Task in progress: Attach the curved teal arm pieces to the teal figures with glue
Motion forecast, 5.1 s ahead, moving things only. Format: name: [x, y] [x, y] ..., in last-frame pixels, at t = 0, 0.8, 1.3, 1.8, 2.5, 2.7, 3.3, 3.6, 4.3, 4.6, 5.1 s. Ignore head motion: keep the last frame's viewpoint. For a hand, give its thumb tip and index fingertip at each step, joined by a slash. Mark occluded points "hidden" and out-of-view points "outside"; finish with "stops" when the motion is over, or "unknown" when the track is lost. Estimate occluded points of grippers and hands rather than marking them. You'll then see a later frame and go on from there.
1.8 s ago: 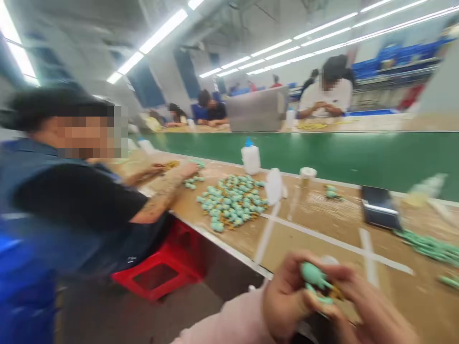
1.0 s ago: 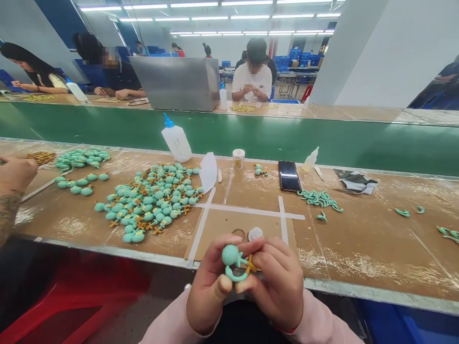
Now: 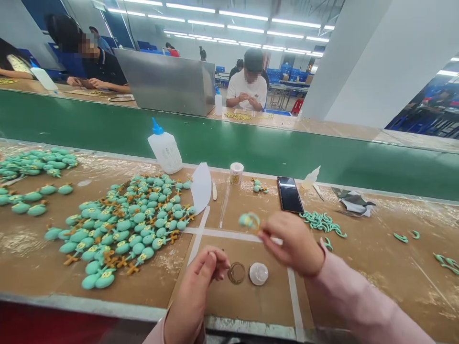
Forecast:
teal figure with curved arm: [250, 223] [306, 187] stops
teal figure with brown legs: hidden hidden [176, 226] [189, 271] [212, 277] [263, 310] hidden hidden [212, 299] stops
curved teal arm piece: hidden hidden hidden hidden [330, 251] [312, 276] [277, 298] [275, 307] [269, 259] [267, 261] [275, 274]
left hand: [216, 251]/[226, 263] [180, 231]/[184, 228] [177, 220]/[184, 220] [170, 251]/[198, 261] [207, 252]/[225, 273] [261, 279]/[272, 306] [285, 309]/[285, 337] [277, 305]/[279, 335] [220, 303]/[220, 304] [217, 305]/[222, 299] [211, 305]/[220, 291]
right hand: [259, 227]/[265, 233] [288, 179]/[291, 183] [326, 234]/[329, 230] [321, 245]/[321, 244] [329, 237]/[329, 241] [311, 255]/[309, 260] [276, 308]/[276, 301] [275, 320]/[273, 325] [265, 265]/[277, 271] [263, 266]/[275, 273] [268, 275]/[282, 283]

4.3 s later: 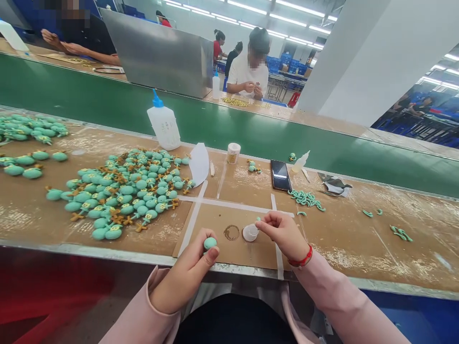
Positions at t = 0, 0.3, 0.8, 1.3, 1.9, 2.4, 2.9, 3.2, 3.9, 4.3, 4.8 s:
teal figure with brown legs: [210, 245] [208, 244] [210, 243] [215, 248] [224, 242] [232, 246] [235, 249] [239, 252] [245, 257] stops
curved teal arm piece: [258, 220] [257, 221] [262, 230] [260, 232] [250, 241] [250, 245] [249, 252] [249, 256] [251, 275] [253, 281] [252, 279]
left hand: [217, 246]/[216, 250] [215, 248]/[218, 247] [210, 245]/[216, 239] [216, 251]/[217, 244] [232, 251]/[226, 234] [242, 258]/[235, 237] [246, 262]/[239, 241] [245, 263]/[244, 243] [244, 276]/[252, 244] [246, 284]/[252, 247] [247, 281]/[253, 248]
right hand: [255, 223]/[264, 229] [253, 224]/[262, 231] [257, 230]/[268, 237] [255, 235]/[266, 241] [251, 241]/[246, 245] [249, 249]/[249, 257] [251, 259]/[252, 270] [253, 263]/[253, 273] [246, 277]/[268, 255] [254, 283]/[253, 254] [253, 285]/[254, 256]

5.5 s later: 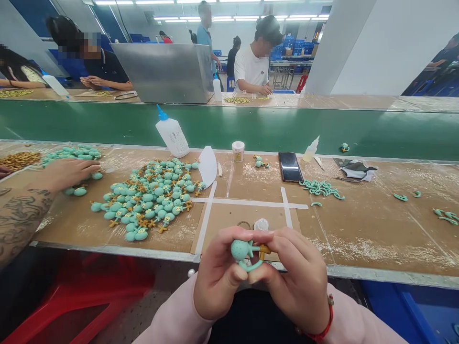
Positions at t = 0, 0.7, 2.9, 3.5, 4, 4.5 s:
teal figure with brown legs: [245, 250] [248, 244] [261, 139] [295, 145] stops
curved teal arm piece: [251, 268] [253, 266] hidden [280, 141] stops
teal figure with brown legs: hidden hidden [177, 207] [200, 185] [207, 188] [241, 229]
left hand: [245, 267]/[251, 239] [244, 269]/[252, 237] [183, 208]/[182, 204] [197, 186]/[201, 189] [211, 190]/[206, 184] [256, 228]/[257, 228]
right hand: [253, 262]/[253, 247] [254, 259]/[256, 247] [263, 139]/[265, 136] [308, 195]/[311, 192] [311, 198]/[307, 198] [291, 204]/[289, 207]

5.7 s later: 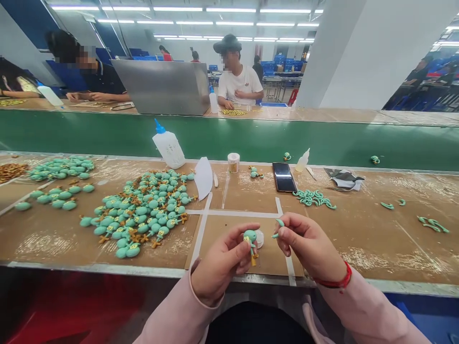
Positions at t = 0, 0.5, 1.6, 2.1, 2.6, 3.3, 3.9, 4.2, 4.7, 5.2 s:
teal figure with brown legs: [250, 242] [242, 244] [230, 247] [230, 247] [228, 246] [240, 246] [244, 244] [244, 245] [247, 243] [240, 248]
curved teal arm piece: [278, 228] [265, 226] [264, 224] [265, 238] [263, 237] [257, 246] [256, 247] [256, 246] [256, 246] [247, 263]
left hand: [253, 241]/[259, 228] [246, 248]/[250, 230] [233, 248]/[233, 236] [232, 250]/[234, 235] [228, 245]/[231, 235] [245, 254]/[239, 233] [250, 254]/[243, 234] [252, 254]/[244, 235] [250, 253]/[247, 228] [243, 262]/[241, 240]
right hand: [275, 229]/[277, 237] [260, 228]/[273, 235] [262, 228]/[273, 237] [265, 241]/[276, 244] [263, 239]/[276, 242] [255, 244]/[254, 252] [254, 250]/[256, 260] [255, 252]/[255, 263] [258, 251]/[255, 259] [243, 271]/[257, 262]

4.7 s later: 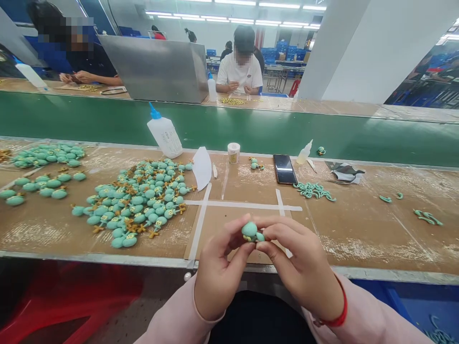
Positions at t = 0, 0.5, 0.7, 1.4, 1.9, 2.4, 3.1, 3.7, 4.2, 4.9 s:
teal figure with brown legs: [250, 233] [244, 239] [243, 250] [245, 255] [245, 256] [245, 256] [248, 254] [247, 241] [245, 255] [225, 207]
curved teal arm piece: [260, 237] [251, 254] [252, 269] [254, 276] [254, 276] [256, 276] [259, 274] [254, 234] [253, 237] [233, 205]
left hand: [252, 244]/[250, 219] [247, 253]/[245, 231] [244, 270]/[243, 244] [242, 282]/[246, 251] [241, 278]/[246, 250] [241, 278]/[248, 251] [243, 277]/[250, 249] [239, 250]/[242, 235] [254, 284]/[250, 228] [235, 235]/[234, 209]
right hand: [261, 242]/[259, 250] [247, 262]/[261, 253] [247, 294]/[255, 245] [247, 289]/[261, 264] [247, 296]/[254, 255] [244, 292]/[259, 259] [251, 290]/[260, 259] [264, 251]/[264, 266] [265, 255]/[266, 273] [242, 225]/[249, 231]

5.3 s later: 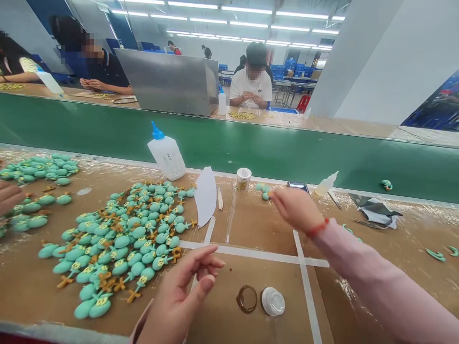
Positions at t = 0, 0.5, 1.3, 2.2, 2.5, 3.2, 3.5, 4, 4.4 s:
teal figure with brown legs: [266, 192] [273, 175] [358, 208] stops
teal figure with brown legs: hidden [160, 267] [184, 267] [218, 294] [214, 309] outside outside outside outside
curved teal arm piece: hidden hidden hidden hidden hidden hidden [346, 280] [336, 315] [292, 295]
left hand: [211, 273]/[215, 249] [168, 270]/[168, 258] [181, 271]/[185, 259] [220, 301]/[219, 279] [213, 316]/[215, 287] outside outside outside outside
right hand: [273, 198]/[278, 204] [274, 175]/[280, 176] [354, 248]/[348, 247] [336, 262]/[339, 263] [337, 261]/[338, 262] [342, 269]/[340, 272] [351, 283]/[347, 285] [346, 329]/[336, 317] [289, 307]/[299, 303]

